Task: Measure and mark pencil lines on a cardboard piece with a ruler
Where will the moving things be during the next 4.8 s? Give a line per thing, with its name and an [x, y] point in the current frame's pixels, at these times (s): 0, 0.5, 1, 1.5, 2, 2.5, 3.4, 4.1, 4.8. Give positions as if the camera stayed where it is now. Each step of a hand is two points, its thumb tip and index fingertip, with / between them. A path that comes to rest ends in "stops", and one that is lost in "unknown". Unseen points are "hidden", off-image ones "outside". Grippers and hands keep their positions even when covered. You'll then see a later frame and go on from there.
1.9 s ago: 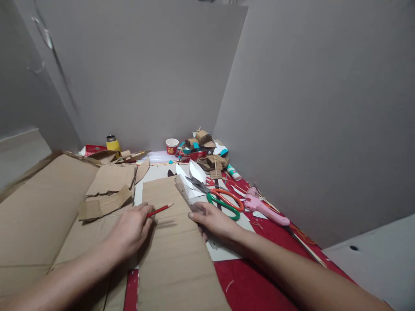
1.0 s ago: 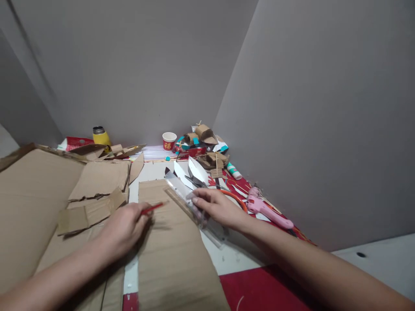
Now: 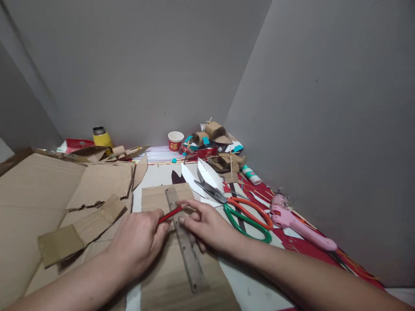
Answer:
clear plastic ruler: [184, 235] [185, 236] [182, 237] [178, 226] [184, 227] [184, 226] [183, 228] stops
red pencil: [169, 215] [197, 213] [206, 228] [204, 227] [210, 217] [210, 215] [210, 216] [209, 215] [227, 195]
left hand: [165, 219]/[163, 230] [192, 233]/[183, 250] [194, 258]/[185, 217] [185, 243]/[179, 203] [193, 245]/[181, 203] [193, 242]/[181, 202] [193, 247]/[185, 205] unknown
right hand: [179, 218]/[174, 204] [193, 208]/[186, 202] [188, 208]/[185, 203] [190, 209]/[185, 204] [194, 199]/[190, 197] [195, 199]/[190, 196] [194, 200]/[189, 196] [195, 201]/[189, 195] [204, 183]/[191, 185]

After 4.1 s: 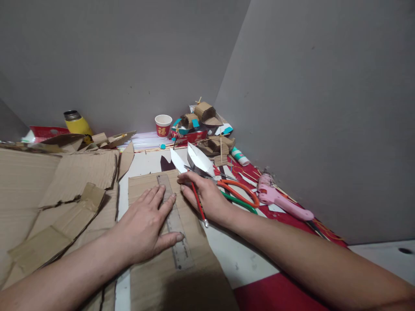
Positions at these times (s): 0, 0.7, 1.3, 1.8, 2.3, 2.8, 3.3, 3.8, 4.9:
rectangular cardboard piece with shipping label: [167, 240] [167, 240] [167, 240] [167, 240] [167, 240] [167, 240] [167, 240] [167, 240] [166, 282]
clear plastic ruler: [172, 217] [172, 218] [173, 217] [174, 217] [173, 217] [173, 218] [174, 218] [171, 220] [146, 244]
red pencil: [198, 200] [216, 180] [219, 178] [254, 260] [262, 283] [267, 300] [266, 281] [244, 288] outside
right hand: [184, 188]/[178, 182] [192, 169]/[179, 172] [184, 183]/[188, 184] [205, 264]/[210, 273] [203, 272]/[208, 284] [202, 278]/[209, 289] [207, 269]/[213, 281] [214, 255]/[198, 238] outside

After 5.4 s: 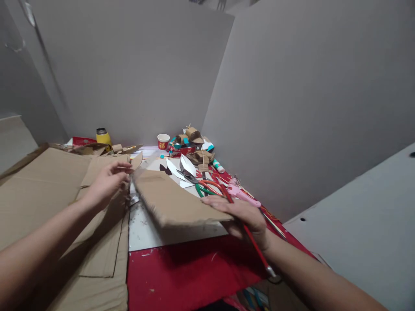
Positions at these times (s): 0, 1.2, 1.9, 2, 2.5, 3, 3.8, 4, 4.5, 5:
rectangular cardboard piece with shipping label: [178, 203] [171, 218] [163, 222] [162, 225] [161, 214] stops
clear plastic ruler: [144, 169] [142, 186] [138, 178] [141, 175] [156, 196] [158, 198] stops
red pencil: [245, 229] [262, 259] [194, 222] [194, 223] [188, 204] [187, 202] [185, 201] [189, 200] [178, 165] [175, 162]
left hand: [131, 176]/[131, 169] [147, 187]/[143, 182] [141, 178]/[137, 182] [140, 175]/[138, 182] [159, 187]/[152, 188] [164, 202]/[162, 185] stops
right hand: [220, 219]/[213, 209] [225, 246]/[225, 259] [183, 224]/[175, 209] [183, 225]/[176, 212] [175, 203]/[170, 198] [175, 200]/[170, 193] [176, 199]/[167, 191] [178, 193]/[170, 185] [162, 167]/[164, 169] [162, 164]/[165, 168]

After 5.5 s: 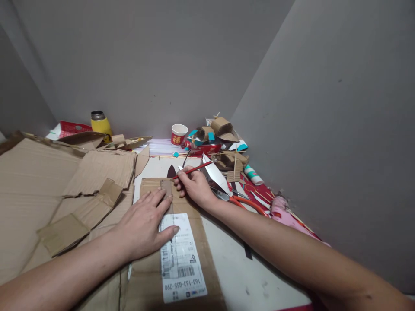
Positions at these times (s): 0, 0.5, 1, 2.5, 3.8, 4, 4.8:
red pencil: [193, 169] [193, 168] [194, 169] [194, 168] outside outside outside
right hand: [174, 171]/[178, 177] [174, 172]/[177, 178] [175, 173]/[177, 178] [176, 172]/[179, 176] [178, 299]/[174, 302] [181, 302]/[180, 308] [204, 303]/[195, 306]

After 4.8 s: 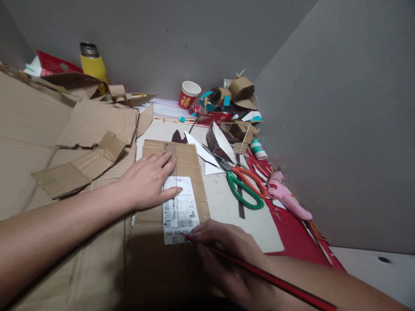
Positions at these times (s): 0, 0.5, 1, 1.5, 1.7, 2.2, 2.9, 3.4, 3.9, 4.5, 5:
clear plastic ruler: [171, 184] [162, 182] stops
red pencil: [256, 271] [251, 268] [244, 262] [243, 263] [243, 262] [242, 261] [229, 274] [231, 275] [224, 275] [214, 274] [250, 261]
left hand: [179, 189]/[176, 161] [174, 185]/[170, 156] [173, 185]/[169, 156] stops
right hand: [204, 246]/[198, 248] [196, 243]/[190, 241] [191, 244]/[187, 241] [192, 244]/[187, 245] [191, 243]/[187, 245] [191, 242]/[187, 243] [179, 247]/[174, 248] [180, 249]/[178, 249] [177, 251]/[175, 253] [173, 252]/[164, 249] [205, 234]/[190, 225]

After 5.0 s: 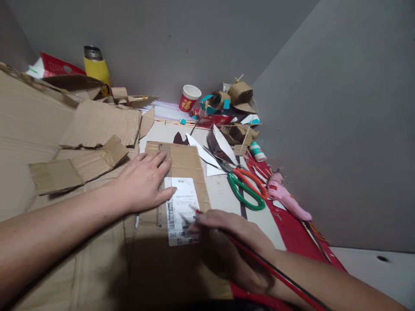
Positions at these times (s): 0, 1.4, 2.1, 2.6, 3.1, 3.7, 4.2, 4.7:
clear plastic ruler: [165, 184] [157, 176] [145, 163] [158, 168] [165, 180] [195, 213] [216, 197] [217, 194]
red pencil: [259, 259] [231, 176] [229, 172] [232, 168] [230, 169] [234, 189] [258, 177] [246, 182]
left hand: [174, 188]/[170, 161] [160, 179]/[165, 158] [154, 147]/[149, 145] [158, 153]/[152, 148] [165, 163]/[160, 148] [204, 199]/[187, 166] [151, 148]/[151, 137] [156, 145]/[148, 135]
right hand: [211, 234]/[198, 225] [220, 169]/[216, 157] [219, 169]/[213, 157] [219, 160]/[212, 154] [218, 163]/[211, 154] [207, 176]/[198, 164] [223, 159]/[213, 161] [223, 158]/[211, 159]

